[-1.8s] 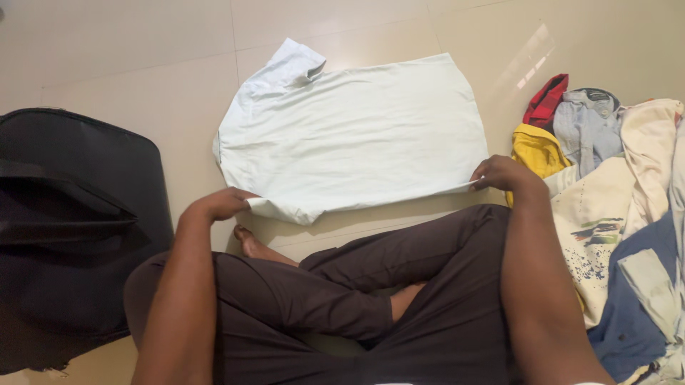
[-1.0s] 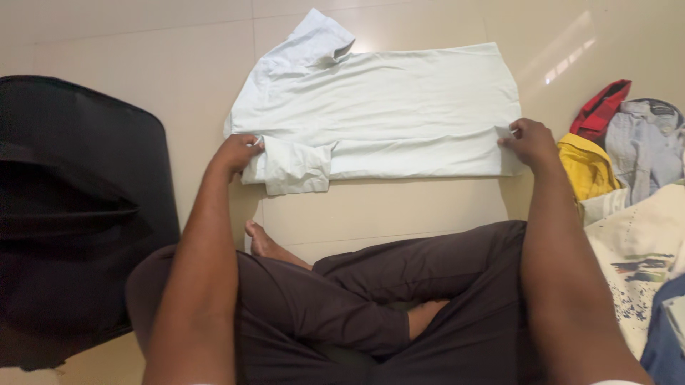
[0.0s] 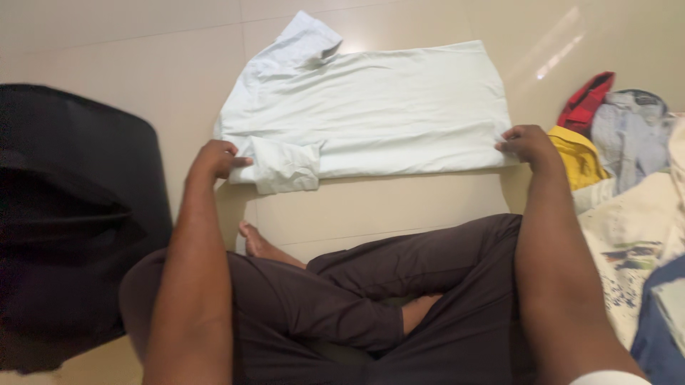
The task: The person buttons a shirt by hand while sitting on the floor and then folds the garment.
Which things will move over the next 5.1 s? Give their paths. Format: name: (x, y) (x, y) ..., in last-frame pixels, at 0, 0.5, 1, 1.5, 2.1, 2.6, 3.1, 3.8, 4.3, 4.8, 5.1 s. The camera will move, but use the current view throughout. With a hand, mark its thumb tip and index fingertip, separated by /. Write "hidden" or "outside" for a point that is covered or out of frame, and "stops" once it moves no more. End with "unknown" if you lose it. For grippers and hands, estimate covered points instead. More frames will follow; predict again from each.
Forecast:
pale mint short-sleeved shirt: (364, 112) (348, 121) (343, 124) (344, 123) (345, 121) (347, 117) (361, 117) (368, 114) (385, 117) (380, 135) (380, 135)
left hand: (251, 167)/(237, 161) (250, 161)/(237, 144) (262, 167)/(246, 171) (256, 158)/(245, 143) (252, 166)/(258, 138) (301, 169)/(285, 138) (301, 171)/(267, 144) (291, 163)/(263, 140) (301, 163)/(272, 140) (328, 167)/(305, 137) (336, 175)/(315, 143)
right hand: (496, 148)/(504, 141) (344, 182)/(343, 175) (314, 186)/(306, 179) (323, 160)/(314, 159) (318, 177)/(312, 165) (322, 178)/(314, 149) (326, 179)/(320, 150) (347, 171)/(345, 142) (487, 144)/(499, 121) (425, 132)/(435, 103) (452, 135)/(467, 107)

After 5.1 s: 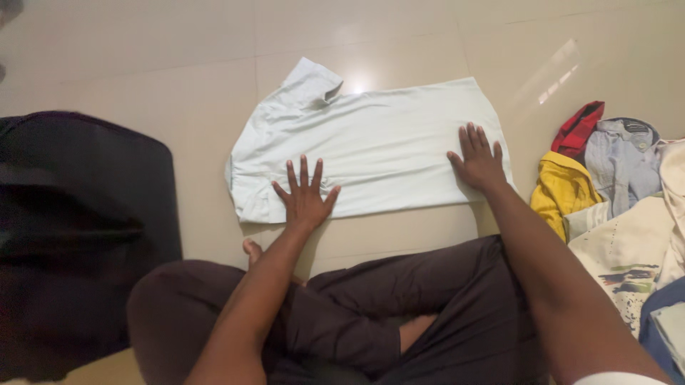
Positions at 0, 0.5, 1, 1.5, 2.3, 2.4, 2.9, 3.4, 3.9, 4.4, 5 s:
pale mint short-sleeved shirt: (369, 150) (369, 150) (369, 136) (367, 133) (367, 194) (365, 194) (372, 181) (376, 189) (358, 155) (367, 156) (363, 158)
left hand: (338, 191)/(319, 161) (335, 185)/(314, 162) (268, 104)/(248, 92) (263, 104)/(259, 101) (270, 154)/(258, 155) (273, 153)/(260, 149) (263, 160)/(258, 143) (261, 169)/(251, 150) (300, 163)/(271, 143) (286, 161)/(264, 153) (279, 177)/(268, 180)
right hand: (449, 155)/(463, 129) (461, 148)/(466, 138) (463, 106)/(460, 88) (467, 105)/(462, 105) (484, 165)/(484, 158) (483, 163)/(482, 159) (486, 153)/(487, 153) (498, 153)/(500, 145) (405, 149)/(419, 120) (356, 168)/(349, 162) (361, 174)/(355, 166)

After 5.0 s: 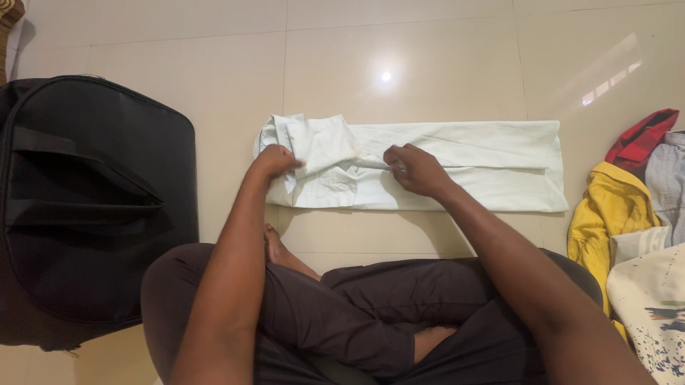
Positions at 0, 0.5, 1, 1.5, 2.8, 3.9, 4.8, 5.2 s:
pale mint short-sleeved shirt: (411, 166) (410, 162) (410, 166) (402, 167) (414, 158) (420, 150) (409, 149) (406, 149)
left hand: (303, 164)/(291, 166) (304, 156)/(292, 158) (294, 134)/(283, 136) (294, 131)/(292, 127) (296, 131)/(268, 125) (300, 157)/(309, 153) (357, 152)/(349, 121) (355, 151)/(347, 120)
right hand: (394, 170)/(388, 161) (405, 154)/(408, 129) (483, 115)/(489, 109) (532, 137)/(546, 147) (504, 101)/(514, 93) (415, 156)/(415, 130) (401, 128)/(416, 95) (499, 129)/(513, 101)

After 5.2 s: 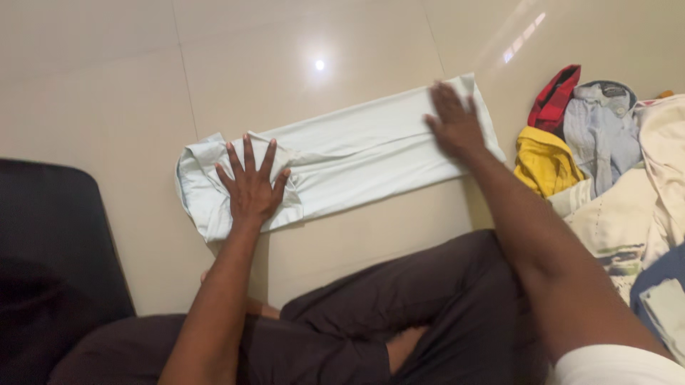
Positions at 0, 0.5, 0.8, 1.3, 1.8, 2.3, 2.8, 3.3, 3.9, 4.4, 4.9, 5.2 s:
pale mint short-sleeved shirt: (340, 158) (340, 158) (340, 158) (340, 158) (340, 158) (340, 158) (335, 166) (333, 174) (310, 188) (291, 182) stops
left hand: (288, 172)/(272, 142) (287, 171)/(271, 140) (288, 169)/(267, 136) (268, 170)/(245, 142) (265, 173)/(235, 148) (289, 186)/(264, 159) (287, 188)/(264, 156) (357, 188)/(337, 156) (354, 167)/(370, 153) (328, 160)/(346, 157) (317, 166)/(335, 162) (317, 167)/(333, 161)
right hand: (427, 118)/(434, 88) (428, 115)/(439, 82) (432, 110)/(445, 78) (408, 129)/(415, 98) (524, 97)/(520, 88) (466, 127)/(480, 101) (463, 134)/(489, 127) (463, 150)/(479, 128) (419, 149)/(419, 133) (400, 131)/(401, 131) (361, 151)/(369, 118) (354, 156)/(359, 121)

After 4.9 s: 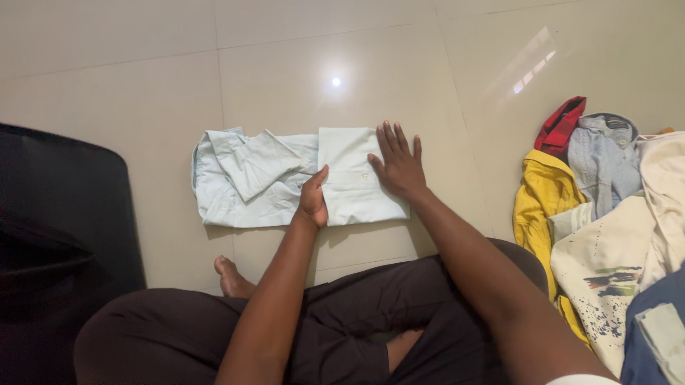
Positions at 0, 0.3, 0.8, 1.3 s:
left hand: (327, 167)/(344, 165) (327, 167)/(342, 164) (321, 168)/(335, 162) (325, 167)/(308, 149)

